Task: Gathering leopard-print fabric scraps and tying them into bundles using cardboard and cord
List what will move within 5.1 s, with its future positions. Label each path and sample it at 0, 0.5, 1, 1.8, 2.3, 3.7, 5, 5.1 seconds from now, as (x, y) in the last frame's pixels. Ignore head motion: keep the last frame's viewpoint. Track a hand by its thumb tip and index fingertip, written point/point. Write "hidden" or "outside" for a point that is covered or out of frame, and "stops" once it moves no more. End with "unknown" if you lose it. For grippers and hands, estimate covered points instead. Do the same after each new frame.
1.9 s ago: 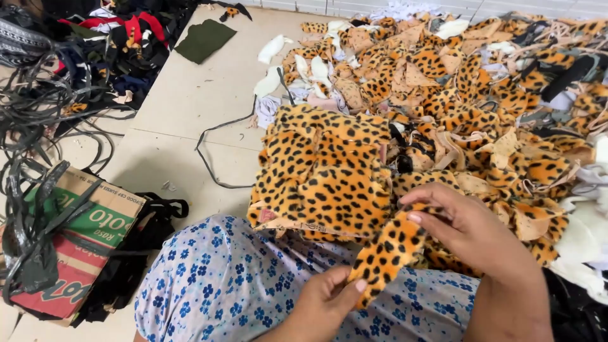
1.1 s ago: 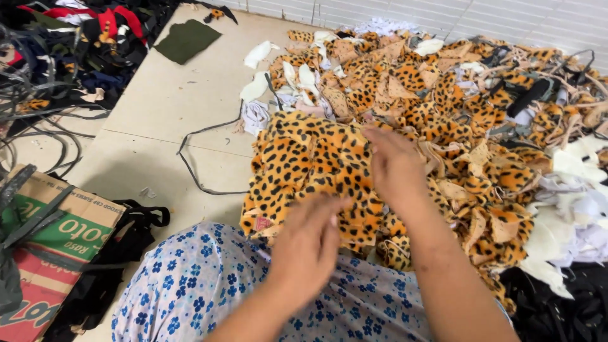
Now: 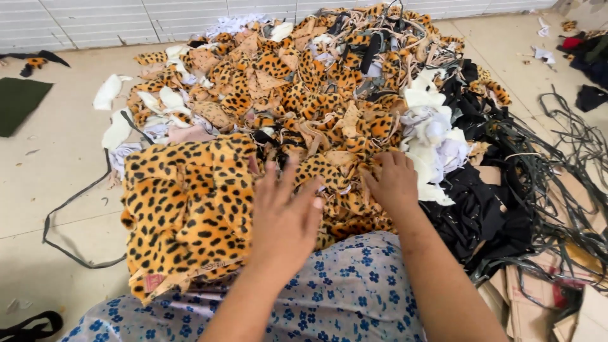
small leopard-print scrap: (382, 163) (416, 148) (335, 196) (151, 207) hidden hidden hidden hidden
leopard-print scrap: hidden hidden hidden hidden hidden (391, 145) (354, 146) (347, 169)
left hand: (321, 201)/(320, 182) (350, 200)/(356, 188) (329, 199)/(333, 185) (128, 258)/(138, 241) (181, 228)/(168, 203) (342, 229)/(361, 225) (343, 141)/(332, 134) (349, 159)/(337, 148)
right hand: (365, 173)/(377, 160) (425, 147)/(427, 146) (349, 190)/(341, 176) (163, 176)/(157, 170) (181, 209)/(172, 195) (401, 141)/(392, 128) (378, 157)/(383, 126) (371, 161)/(377, 126)

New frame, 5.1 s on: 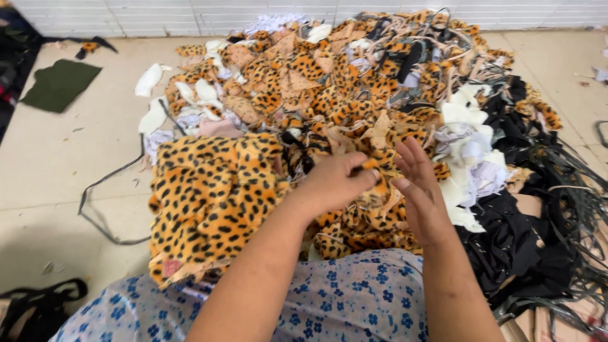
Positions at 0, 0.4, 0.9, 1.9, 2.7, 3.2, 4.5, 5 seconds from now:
leopard-print scrap: (372, 182) (305, 255) (167, 201) (201, 188) hidden hidden hidden hidden
left hand: (376, 173)/(364, 159) (282, 247)/(286, 258) (143, 225)/(143, 220) (177, 218)/(173, 193) (386, 294)/(396, 272) outside outside/(482, 335) outside/(499, 341)
right hand: (399, 177)/(409, 140) (329, 220)/(314, 193) (198, 184)/(170, 176) (240, 170)/(221, 169) (420, 290)/(416, 265) outside outside outside

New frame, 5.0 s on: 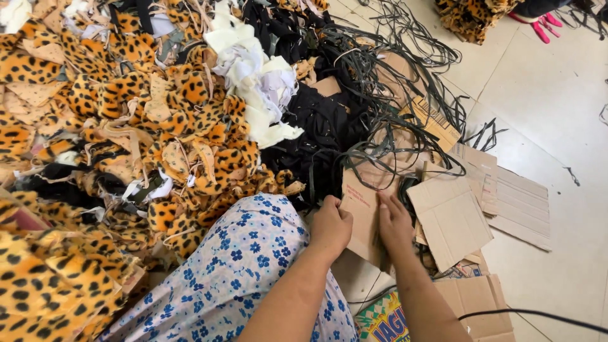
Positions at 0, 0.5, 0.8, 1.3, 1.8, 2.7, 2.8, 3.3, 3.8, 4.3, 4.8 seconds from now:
cardboard with green Rio stripe: hidden hidden (351, 222) (351, 222) (378, 172) (443, 221) (426, 219) (348, 193) (149, 217) outside outside
cardboard with red logo: (366, 214) (341, 203) (333, 170) (327, 147) (308, 130) (345, 206) (335, 208) (311, 190) stops
left hand: (342, 212)/(341, 210) (308, 186)/(319, 178) (265, 163)/(270, 147) (302, 177)/(294, 160) (293, 173)/(289, 154) (341, 197)/(329, 177) (343, 187)/(328, 175) (316, 186)/(304, 155) (134, 254)/(87, 212) outside outside
right hand: (383, 206)/(380, 193) (377, 208)/(373, 188) (388, 184)/(395, 178) (372, 199)/(367, 197) (375, 216)/(369, 195) (527, 210)/(497, 191) (539, 219)/(503, 188) (424, 187)/(424, 171) (271, 152)/(268, 133) outside (92, 192)/(84, 191)

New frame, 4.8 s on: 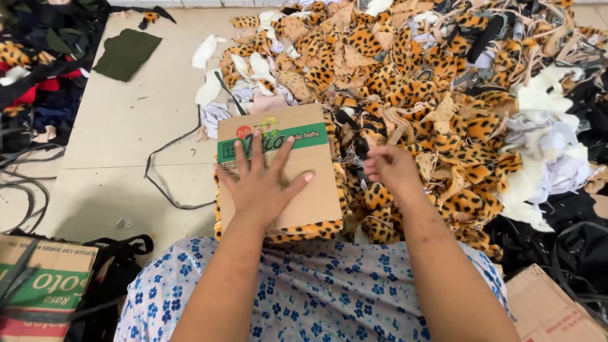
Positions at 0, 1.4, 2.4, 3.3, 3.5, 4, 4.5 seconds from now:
dark gray tying cord: (148, 173) (157, 166) (152, 186) (271, 154) (277, 138) (285, 167) (292, 161)
left hand: (309, 175)/(292, 141) (316, 176)/(297, 140) (180, 188)/(154, 201) (284, 156)/(285, 164) (282, 159)/(281, 165) (282, 152)/(291, 154) (280, 141)/(295, 158)
right hand: (378, 158)/(370, 153) (349, 162)/(353, 170) (420, 136)/(411, 127) (261, 148)/(250, 147) (247, 139)/(248, 142) (294, 156)/(293, 119) (298, 141)/(283, 130)

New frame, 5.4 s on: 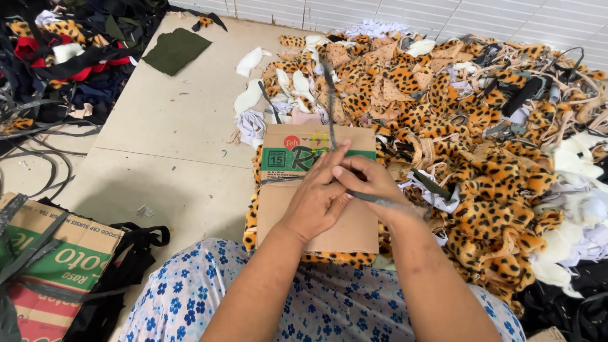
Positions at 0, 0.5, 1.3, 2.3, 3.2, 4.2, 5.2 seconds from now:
dark gray tying cord: (337, 182) (332, 177) (333, 157) (351, 176) (327, 184) (320, 195) (348, 165)
left hand: (357, 191)/(362, 187) (315, 183)/(314, 190) (332, 162)/(331, 154) (330, 188)/(325, 186) (323, 184)/(322, 186) (316, 187)/(317, 186) (322, 220)/(307, 183)
right hand: (331, 169)/(326, 167) (367, 155)/(365, 159) (328, 166)/(326, 171) (349, 146)/(321, 150) (328, 186)/(323, 173) (331, 191)/(323, 187) (386, 184)/(389, 173)

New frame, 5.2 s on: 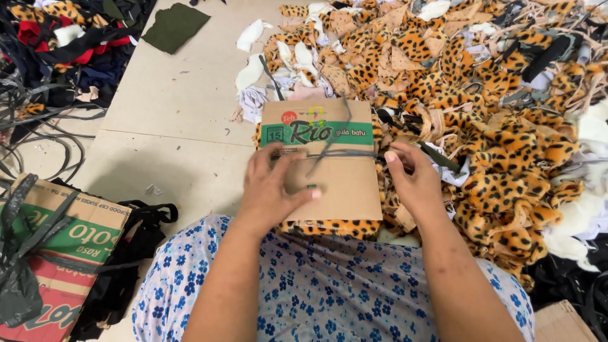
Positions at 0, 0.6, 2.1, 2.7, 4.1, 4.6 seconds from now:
stack of leopard-print fabric: (318, 176) (323, 146) (346, 182) (345, 179) (341, 187) (341, 187)
cardboard with green Rio stripe: (320, 161) (320, 130) (346, 169) (343, 167) (343, 175) (343, 175)
dark gray tying cord: (272, 79) (272, 79) (443, 159) (262, 146) (347, 156) (329, 158)
left hand: (319, 193)/(304, 157) (329, 156)/(291, 129) (286, 169)/(279, 184) (255, 149)/(258, 153) (325, 135)/(333, 155) (309, 143)/(320, 156)
right hand: (387, 155)/(391, 145) (377, 196)/(371, 198) (423, 154)/(413, 151) (385, 169)/(380, 163) (359, 164)/(354, 144) (344, 170)/(337, 158)

